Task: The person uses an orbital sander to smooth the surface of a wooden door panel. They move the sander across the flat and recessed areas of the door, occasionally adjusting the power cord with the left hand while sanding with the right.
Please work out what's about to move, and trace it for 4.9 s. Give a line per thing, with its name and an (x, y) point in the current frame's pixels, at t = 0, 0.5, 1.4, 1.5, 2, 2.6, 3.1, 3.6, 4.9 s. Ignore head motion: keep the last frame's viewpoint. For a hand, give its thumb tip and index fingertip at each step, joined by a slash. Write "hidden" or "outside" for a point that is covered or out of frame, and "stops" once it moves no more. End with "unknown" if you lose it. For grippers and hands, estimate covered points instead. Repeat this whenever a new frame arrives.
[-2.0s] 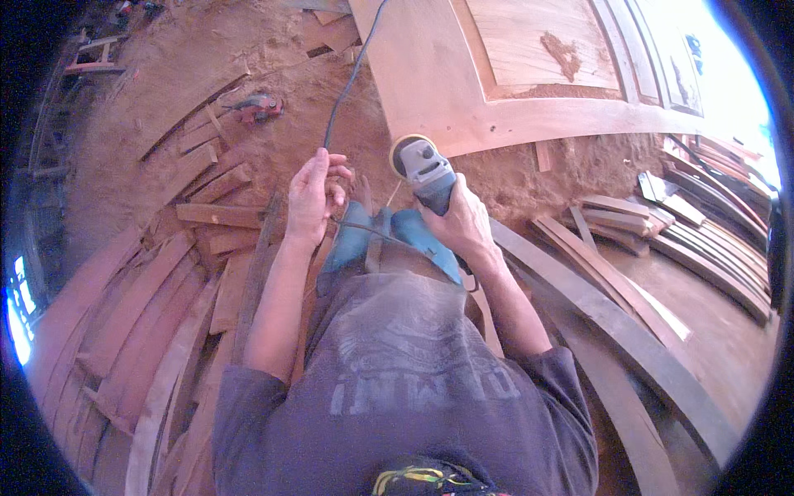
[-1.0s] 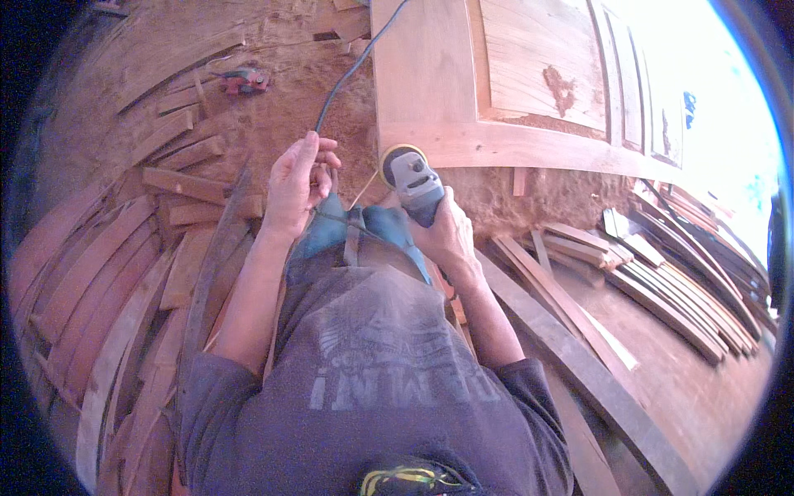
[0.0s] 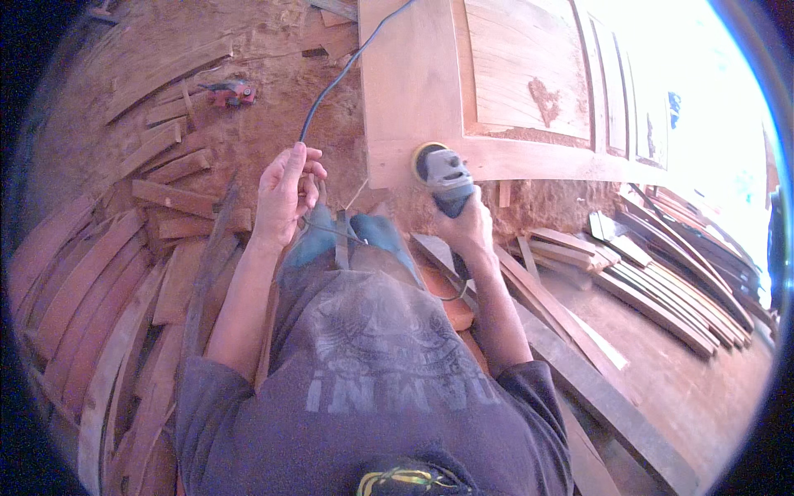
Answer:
grey and blue disc sander: (448, 181) (417, 174) (501, 187) (451, 179) (443, 166) (541, 196) (478, 192) (427, 167) (459, 196)
black power cord: (305, 126) (309, 117) (322, 114) (320, 113) (300, 105) (353, 110) (340, 108) (304, 110) (546, 202)
left hand: (298, 145)/(317, 156) (308, 134)/(325, 146) (315, 133)/(333, 144) (313, 131)/(332, 143) (295, 123)/(310, 135) (389, 148)/(347, 129) (354, 118)/(343, 126) (298, 128)/(307, 143) (531, 270)/(531, 251)
right hand: (432, 204)/(463, 194) (404, 200)/(435, 185) (482, 202)/(495, 193) (435, 204)/(456, 190) (423, 191)/(456, 182) (525, 205)/(534, 201) (462, 211)/(478, 199) (416, 194)/(443, 184) (448, 223)/(467, 207)

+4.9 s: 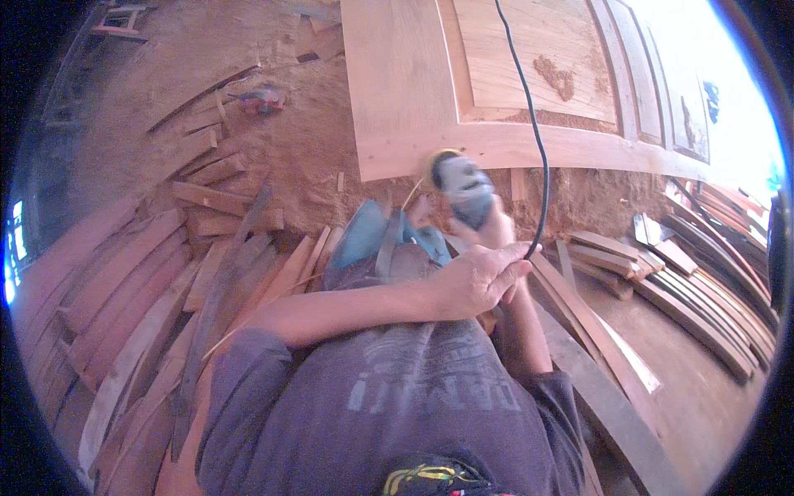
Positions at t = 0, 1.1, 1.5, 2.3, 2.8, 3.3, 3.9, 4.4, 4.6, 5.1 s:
grey and blue disc sander: (464, 188) (534, 186) (593, 195) (448, 171) (547, 175) (612, 183) (502, 161) (467, 165) (502, 166) (572, 167)
black power cord: (546, 186) (579, 189) (596, 187) (551, 171) (604, 179) (633, 185) (638, 184) (610, 182) (617, 188) (635, 180)
left hand: (526, 267)/(532, 245) (568, 257)/(568, 244) (589, 258)/(587, 244) (538, 255)/(542, 240) (596, 251)/(596, 238) (634, 250)/(629, 233) (633, 263)/(627, 241) (603, 264)/(605, 237) (611, 266)/(603, 252) (634, 254)/(629, 238)
right hand: (450, 217)/(474, 201) (523, 209)/(543, 203) (579, 207)/(590, 201) (448, 202)/(470, 183) (540, 200)/(556, 191) (600, 193)/(610, 185) (500, 191)/(513, 165) (468, 195)/(491, 174) (501, 194)/(521, 179) (562, 191)/(577, 180)

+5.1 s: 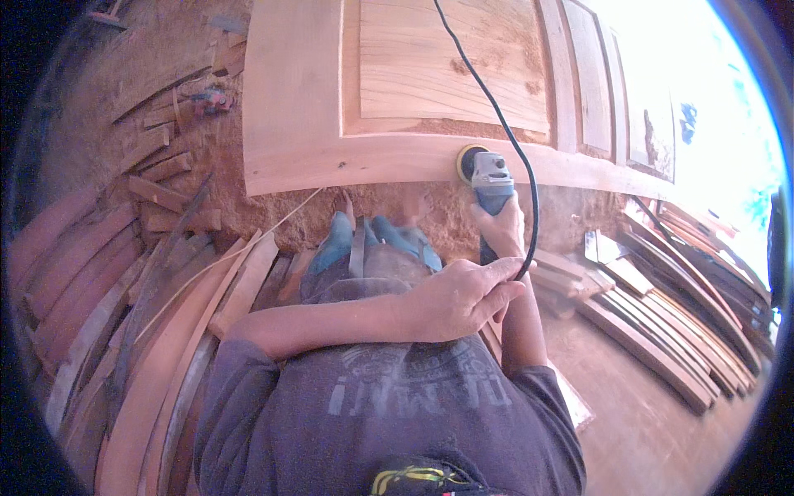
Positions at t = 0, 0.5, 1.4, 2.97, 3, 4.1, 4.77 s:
grey and blue disc sander: (490, 181) (550, 197) (432, 166) (378, 186) (372, 185) (520, 200) (581, 209)
black power cord: (535, 198) (555, 198) (523, 187) (566, 226) (565, 231) (599, 225) (604, 212)
left hand: (519, 288)/(523, 268) (540, 289)/(542, 269) (502, 279)/(507, 254) (552, 310)/(553, 290) (547, 311)/(549, 290) (591, 291)/(590, 275) (599, 290)/(597, 272)
right hand: (474, 206)/(497, 195) (529, 205)/(539, 198) (422, 192)/(448, 180) (395, 219)/(413, 196) (382, 219)/(400, 196) (510, 223)/(529, 217) (566, 220)/(570, 213)

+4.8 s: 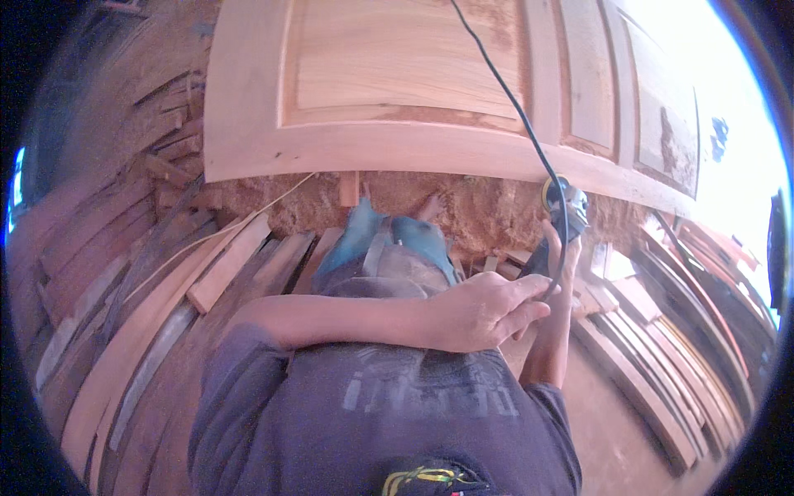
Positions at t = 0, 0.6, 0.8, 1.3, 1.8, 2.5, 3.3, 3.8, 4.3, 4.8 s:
grey and blue disc sander: (567, 212) (348, 154) (410, 162) (527, 186) (606, 216) (383, 146) (565, 178) (624, 222) (435, 176) (521, 192)
black power cord: (563, 211) (472, 210) (499, 218) (580, 237) (611, 228) (571, 220) (632, 225) (647, 233) (614, 248) (618, 250)
left hand: (539, 315)/(547, 291) (447, 305)/(462, 281) (463, 309)/(479, 285) (561, 312)/(567, 290) (596, 315)/(594, 298) (552, 307)/(555, 286) (618, 295)/(614, 285) (637, 299)/(633, 286) (592, 325)/(590, 307) (597, 318)/(601, 301)
right hand: (545, 224)/(554, 216) (351, 186)/(375, 166) (406, 194)/(433, 178) (515, 206)/(533, 200) (593, 221)/(602, 215) (392, 178)/(412, 158) (551, 193)/(568, 189) (611, 224)/(616, 222) (438, 212)/(458, 188) (513, 222)/(534, 210)

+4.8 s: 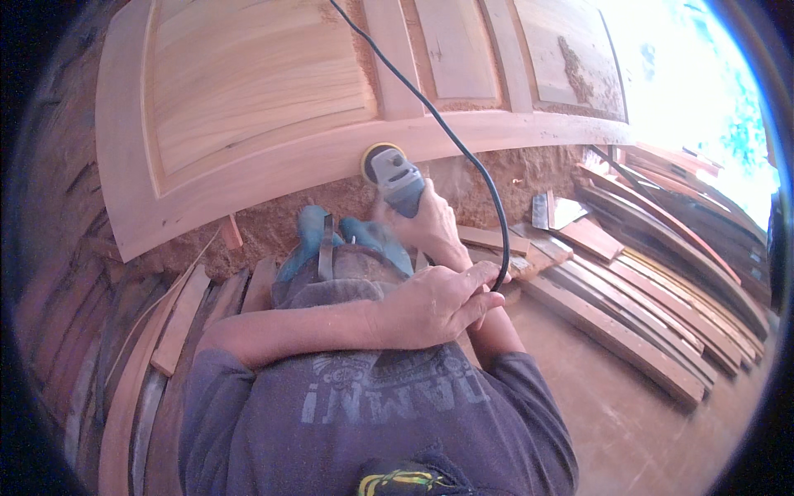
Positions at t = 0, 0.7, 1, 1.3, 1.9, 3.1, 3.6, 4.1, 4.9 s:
grey and blue disc sander: (396, 179) (522, 166) (545, 169) (368, 165) (393, 165) (441, 139) (346, 154) (468, 143) (524, 156)
black power cord: (500, 211) (544, 187) (540, 168) (517, 164) (504, 186) (535, 156) (492, 173) (541, 171) (545, 175)
left hand: (491, 298)/(496, 275) (559, 252)/(552, 238) (560, 256)/(552, 245) (536, 274)/(522, 261) (504, 279)/(499, 264) (552, 255)/(539, 245) (499, 267)/(495, 245) (549, 253)/(541, 240) (561, 251)/(550, 237)
right hand: (395, 212)/(417, 192) (511, 183)/(522, 175) (527, 180)/(532, 173) (374, 199)/(380, 166) (401, 198)/(419, 174) (432, 169)/(440, 148) (357, 186)/(375, 160) (456, 163)/(479, 151) (509, 172)/(517, 164)

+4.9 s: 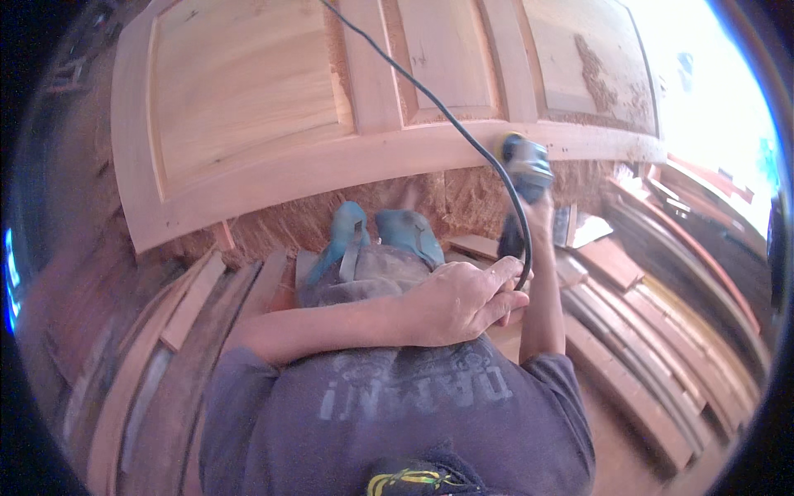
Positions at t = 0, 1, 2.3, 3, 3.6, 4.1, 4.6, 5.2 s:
grey and blue disc sander: (527, 172) (468, 185) (357, 163) (504, 150) (589, 164) (530, 167) (399, 165) (545, 167)
black power cord: (517, 207) (494, 212) (576, 195) (612, 193) (638, 200) (566, 247) (549, 251) (592, 237)
left hand: (522, 300)/(516, 280) (500, 291)/(504, 270) (566, 291)/(566, 261) (584, 284)/(594, 256) (621, 274)/(630, 249) (542, 316)/(561, 293) (528, 317)/(542, 292) (580, 303)/(586, 282)
right hand: (508, 190)/(520, 181) (457, 213)/(483, 205) (373, 194)/(387, 169) (492, 174)/(517, 163) (579, 176)/(588, 169) (513, 186)/(527, 184) (402, 203)/(418, 181) (538, 189)/(552, 184)

